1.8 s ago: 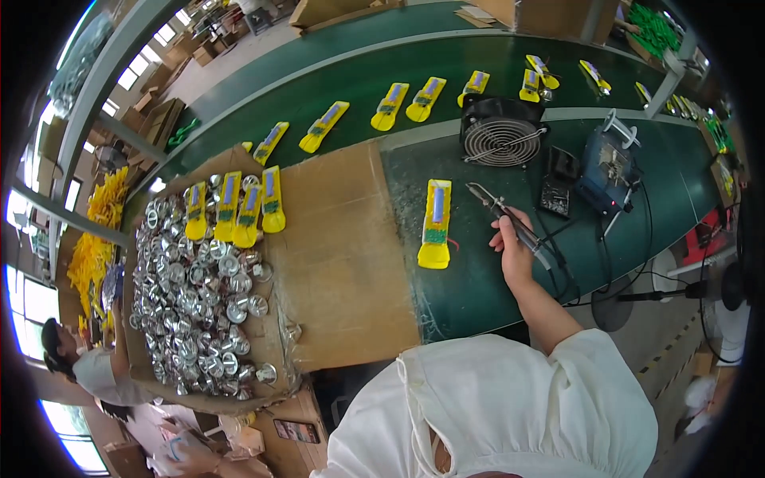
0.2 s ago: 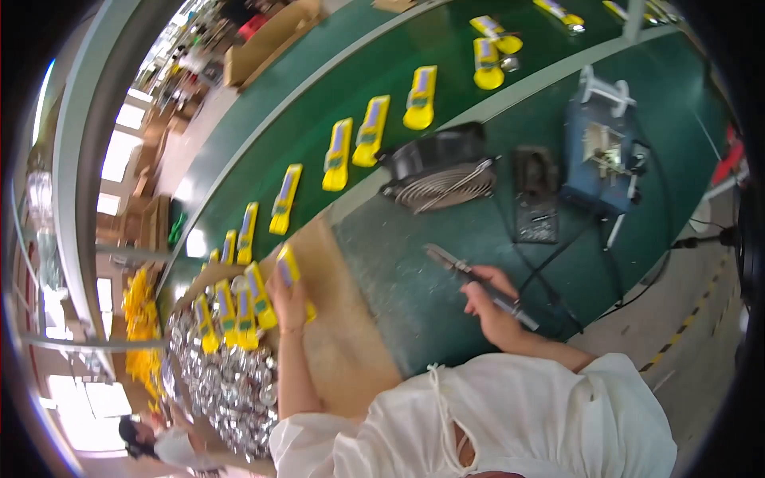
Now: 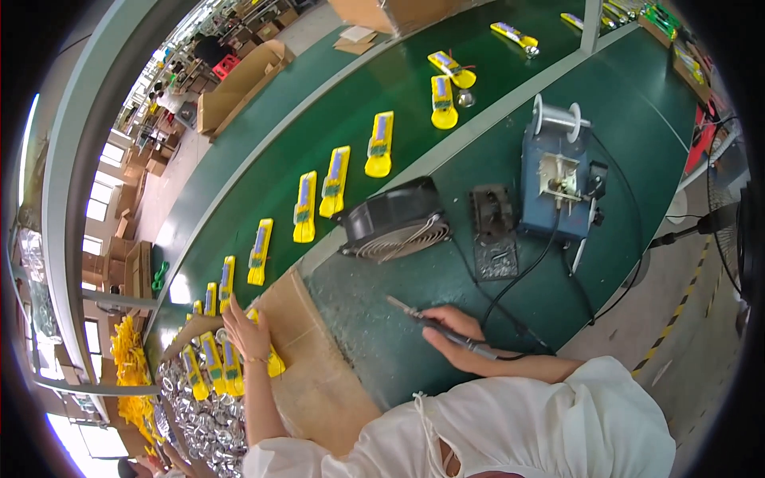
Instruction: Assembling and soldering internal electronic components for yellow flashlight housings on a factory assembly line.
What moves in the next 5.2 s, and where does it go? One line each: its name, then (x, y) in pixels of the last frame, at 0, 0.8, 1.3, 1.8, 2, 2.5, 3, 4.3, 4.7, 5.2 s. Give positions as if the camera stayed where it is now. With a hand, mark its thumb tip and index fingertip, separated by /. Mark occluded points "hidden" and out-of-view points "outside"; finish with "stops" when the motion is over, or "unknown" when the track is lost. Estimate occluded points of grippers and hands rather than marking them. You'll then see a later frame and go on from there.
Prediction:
soldering iron with solder feed tube: (452, 333) (437, 335) (442, 330) (455, 312) (458, 315) (452, 320) (442, 320) (420, 364) (377, 375) (390, 383)
yellow flashlight housing with battery: (379, 143) (371, 158) (368, 125) (212, 294) (237, 336) hidden hidden (254, 330) stops
yellow flashlight housing with battery: (442, 102) (442, 102) (402, 125) (232, 287) (255, 337) hidden hidden (263, 340) stops
yellow flashlight housing with battery: (305, 207) (305, 207) (305, 207) (305, 207) (305, 207) (305, 207) (313, 198) (284, 337) stops
yellow flashlight housing with battery: (335, 182) (335, 182) (335, 182) (335, 182) (335, 182) (335, 182) (338, 184) (323, 390) stops
left hand: (259, 310)/(234, 292) (414, 128)/(405, 133) (378, 148)/(371, 154) (239, 307)/(236, 308) (256, 354)/(252, 352) (316, 220)/(297, 196) (319, 218)/(315, 207) (315, 439)/(294, 441) (307, 413)/(309, 413) (337, 399)/(337, 399)
right hand: (428, 330)/(425, 314) (414, 331)/(409, 314) (424, 329)/(417, 315) (440, 314)/(436, 300) (441, 315)/(438, 303) (435, 323)/(431, 310) (423, 322)/(416, 306) (407, 368)/(407, 352) (364, 380)/(363, 365) (376, 389)/(376, 376)

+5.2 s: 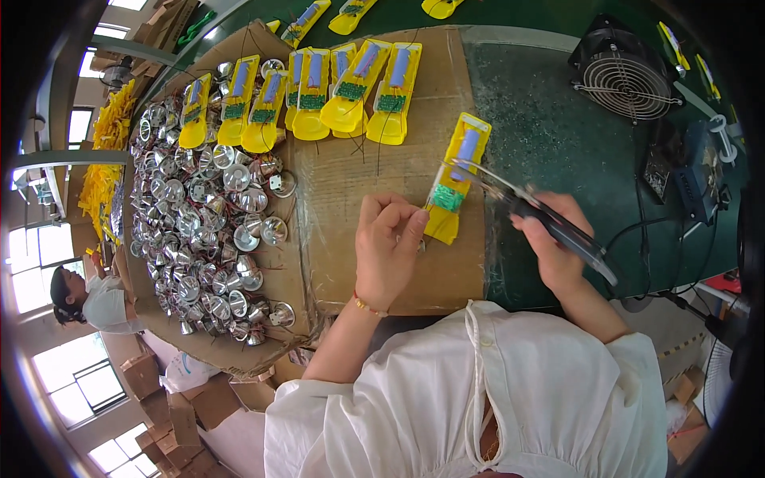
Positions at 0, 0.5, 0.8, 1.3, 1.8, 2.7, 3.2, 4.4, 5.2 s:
soldering iron with solder feed tube: (547, 220) (547, 256) (542, 256) (540, 250) (536, 244) (582, 229) (592, 224) (561, 244) (536, 252)
yellow flashlight housing with battery: (455, 178) (455, 178) (455, 178) (455, 178) (455, 178) (463, 172) outside stops
yellow flashlight housing with battery: (442, 7) (442, 7) (442, 7) (442, 7) (442, 7) (442, 7) outside (446, 178) (446, 178)
silver reflector cup with wires: hidden hidden hidden hidden hidden (422, 251) (534, 19) stops
silver reflector cup with wires: (273, 231) (273, 231) (273, 231) (273, 231) (273, 231) (273, 231) hidden hidden (421, 253)
left hand: (424, 213)/(420, 214) (435, 214)/(431, 214) (434, 214)/(431, 215) (434, 212)/(430, 214) (433, 211)/(430, 214) (419, 207)/(418, 207) outside (321, 224)/(304, 207) (424, 219)/(419, 219)
right hand: (521, 219)/(527, 201) (524, 256)/(535, 243) (518, 251)/(526, 239) (529, 247)/(532, 236) (518, 239)/(521, 229) (575, 226)/(579, 217) (577, 214)/(582, 210) (554, 240)/(557, 225) (521, 249)/(528, 237)

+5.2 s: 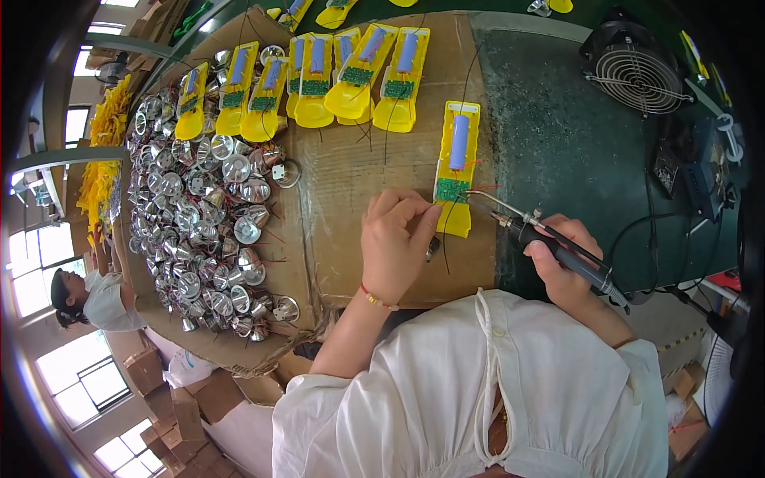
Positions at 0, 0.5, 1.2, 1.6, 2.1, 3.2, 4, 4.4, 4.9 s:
soldering iron with solder feed tube: (550, 246) (549, 242) (549, 238) (548, 235) (568, 229) (593, 210) (593, 214) (587, 237) (564, 251)
yellow flashlight housing with battery: (455, 168) (455, 168) (455, 168) (455, 168) (455, 168) outside stops
yellow flashlight housing with battery: hidden hidden hidden hidden hidden outside (462, 167) stops
silver reflector cup with wires: (432, 246) (436, 248) (432, 249) (430, 249) (428, 249) outside stops
left hand: (435, 210)/(429, 210) (441, 208)/(435, 211) (439, 201)/(432, 206) (442, 201)/(430, 204) (441, 202)/(429, 211) (453, 17)/outside (276, 213)/(275, 207) (311, 198)/(309, 197) (439, 207)/(433, 207)
right hand: (535, 243)/(541, 231) (534, 236)/(537, 226) (528, 230)/(531, 219) (526, 228)/(530, 220) (557, 222)/(559, 209) (584, 204)/(584, 201) (590, 210)/(588, 199) (583, 231)/(583, 216) (543, 247)/(551, 235)

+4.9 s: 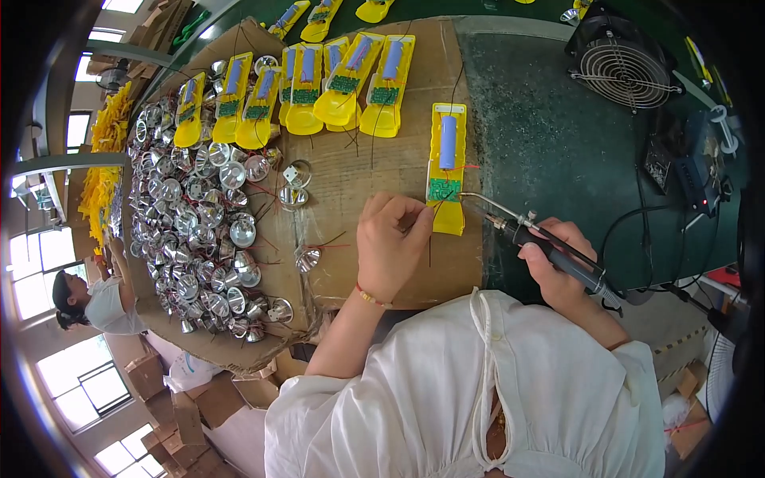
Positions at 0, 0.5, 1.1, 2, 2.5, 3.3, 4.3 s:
soldering iron with solder feed tube: (550, 249) (540, 247) (549, 245) (541, 240) (543, 236) (581, 209) (590, 210)
yellow flashlight housing with battery: (446, 168) (446, 168) (446, 168) (446, 168) (446, 168) outside outside
silver reflector cup with wires: hidden (407, 222) (407, 221) (406, 221) (406, 220) hidden outside
left hand: (425, 209)/(419, 209) (429, 208)/(423, 213) (429, 207)/(422, 212) (423, 201)/(416, 203) (426, 203)/(421, 211) (469, 16)/(452, 9) (337, 240)/(329, 222)
right hand: (528, 245)/(536, 232) (515, 241)/(525, 229) (532, 239)/(537, 226) (515, 232)/(521, 221) (528, 229)/(531, 219) (566, 201)/(570, 196) (583, 200)/(582, 191)

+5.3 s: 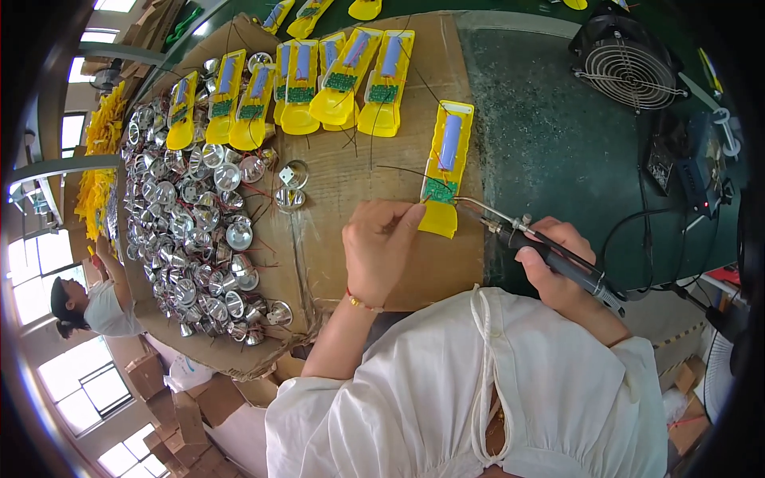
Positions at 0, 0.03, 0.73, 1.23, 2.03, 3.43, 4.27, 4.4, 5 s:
soldering iron with solder feed tube: (547, 253) (548, 253) (539, 243) (540, 241) (543, 245) (593, 211) (600, 206) (597, 208) (571, 240)
yellow flashlight housing with battery: hidden hidden hidden hidden hidden outside (478, 158) stops
silver reflector cup with wires: hidden hidden hidden (398, 221) hidden outside stops
silver reflector cup with wires: (290, 198) (290, 198) (290, 198) (290, 198) (290, 198) (290, 198) (290, 198) (290, 198) (417, 242)
left hand: (416, 209)/(410, 208) (419, 210)/(413, 209) (425, 204)/(418, 210) (426, 202)/(418, 209) (431, 209)/(426, 209) outside (328, 182)/(310, 187) (266, 189)/(261, 213) (418, 207)/(418, 205)
right hand: (522, 250)/(532, 236) (522, 249)/(532, 236) (512, 234)/(520, 223) (521, 235)/(527, 224) (518, 236)/(525, 227) (579, 198)/(581, 197) (594, 196)/(590, 189) (592, 200)/(589, 192) (555, 242)/(562, 228)

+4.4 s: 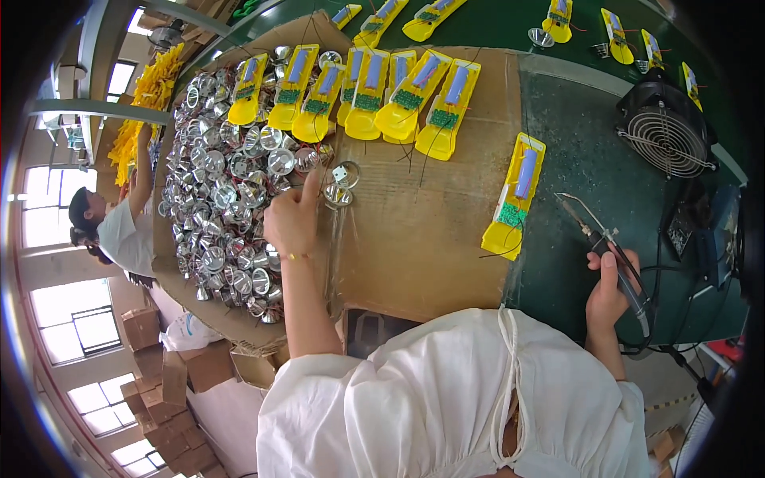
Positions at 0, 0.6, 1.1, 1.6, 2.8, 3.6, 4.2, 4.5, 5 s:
soldering iron with solder feed tube: (612, 259) (582, 284) (582, 289) (576, 287) (580, 284) (584, 276) (612, 268) (613, 263) (619, 263)
yellow flashlight housing with battery: (514, 196) (514, 196) (514, 196) (514, 196) (514, 196) (514, 196) (516, 194) (553, 39) (562, 2)
yellow flashlight housing with battery: (433, 17) (433, 17) (433, 17) (433, 17) (433, 17) (433, 17) (433, 17) (433, 17) (538, 75)
silver reflector cup with wires: (338, 196) (450, 259) hidden hidden (483, 235) (479, 234) (485, 267) (543, 86) (553, 35)
left hand: (313, 182)/(303, 203) (453, 228)/(453, 227) (493, 226)/(486, 226) (489, 231)/(486, 230) (493, 229)/(487, 230) (491, 231)/(487, 236) (486, 233)/(480, 237) (542, 48)/(527, 55) (534, 108)/(523, 64)
right hand: (609, 251)/(608, 243) (568, 283)/(576, 271) (570, 281)/(576, 275) (561, 279)/(568, 271) (565, 268)/(569, 261) (572, 264)/(574, 258) (608, 260)/(609, 254) (609, 252)/(610, 248) (615, 253)/(615, 249)

